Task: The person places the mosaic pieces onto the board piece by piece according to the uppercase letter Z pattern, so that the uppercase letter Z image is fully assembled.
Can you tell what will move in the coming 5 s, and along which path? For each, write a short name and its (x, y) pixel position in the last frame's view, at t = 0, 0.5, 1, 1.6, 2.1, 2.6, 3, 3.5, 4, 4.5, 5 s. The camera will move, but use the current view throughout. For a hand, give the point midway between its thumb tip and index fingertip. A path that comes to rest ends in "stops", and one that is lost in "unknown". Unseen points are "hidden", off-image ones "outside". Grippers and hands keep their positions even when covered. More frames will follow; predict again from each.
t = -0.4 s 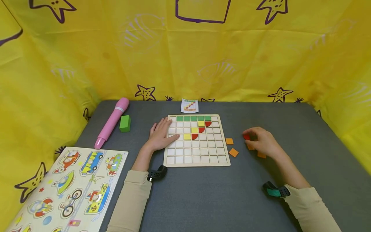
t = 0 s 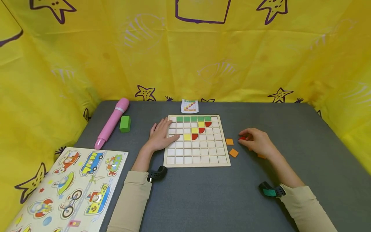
red quarter-circle tile: (242, 138) (239, 139) (235, 137) (197, 141) (188, 143) stops
yellow square tile: (262, 139) (262, 139) (262, 139) (262, 139) (262, 139) (262, 139) (262, 139) (262, 139) (261, 138) (250, 137) (223, 136)
right hand: (239, 139) (239, 141) (233, 139) (196, 143) (186, 144) (187, 143) (209, 137) (243, 139) (259, 138) (249, 138) (222, 137)

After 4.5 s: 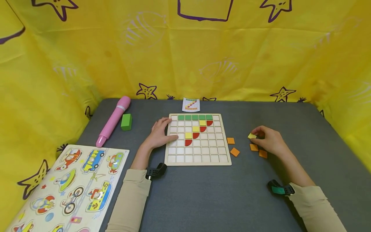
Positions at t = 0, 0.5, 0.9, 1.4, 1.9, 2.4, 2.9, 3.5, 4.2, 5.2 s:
yellow square tile: (252, 136) (224, 135) (201, 137) (182, 142) stops
orange square tile: (231, 140) (231, 140) (231, 140) (231, 140) (231, 140) (230, 140) (230, 140) (231, 139) (217, 140) (181, 150)
right hand: (251, 137) (223, 136) (200, 140) (181, 145) (178, 143) (201, 138) (230, 139) (231, 141) (217, 143) (181, 152)

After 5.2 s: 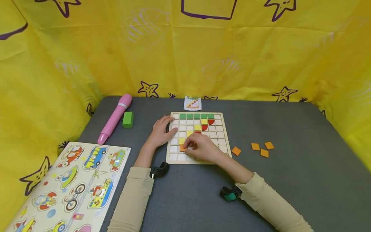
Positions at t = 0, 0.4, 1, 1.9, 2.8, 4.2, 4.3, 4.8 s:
orange square tile: (236, 151) (236, 151) (236, 151) (237, 151) (215, 147) (190, 149) stops
right hand: (182, 151) (182, 151) (208, 150) (234, 152) (215, 149) (189, 151) (190, 151) (207, 149)

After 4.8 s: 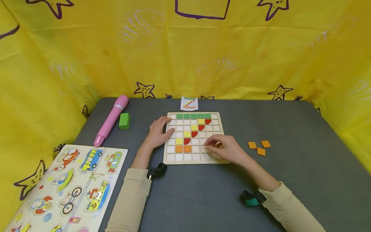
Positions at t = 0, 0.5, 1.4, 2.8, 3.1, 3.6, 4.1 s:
orange square tile: (252, 145) (252, 145) (242, 144) (195, 148) stops
right hand: (204, 149) (240, 145) (240, 145) (195, 151) (196, 149) (224, 147) (256, 152)

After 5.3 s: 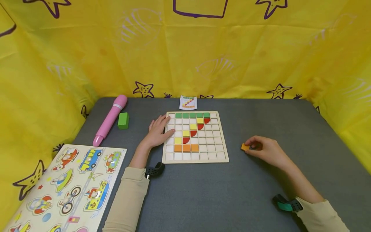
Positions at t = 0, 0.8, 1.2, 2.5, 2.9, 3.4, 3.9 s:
orange square tile: (245, 148) (212, 147) (204, 148) stops
orange square tile: (264, 142) (264, 142) (264, 142) (264, 142) (261, 142) (251, 141) hidden
right hand: (244, 149) (211, 149) (203, 150) (251, 141) (259, 143) (249, 141) unknown

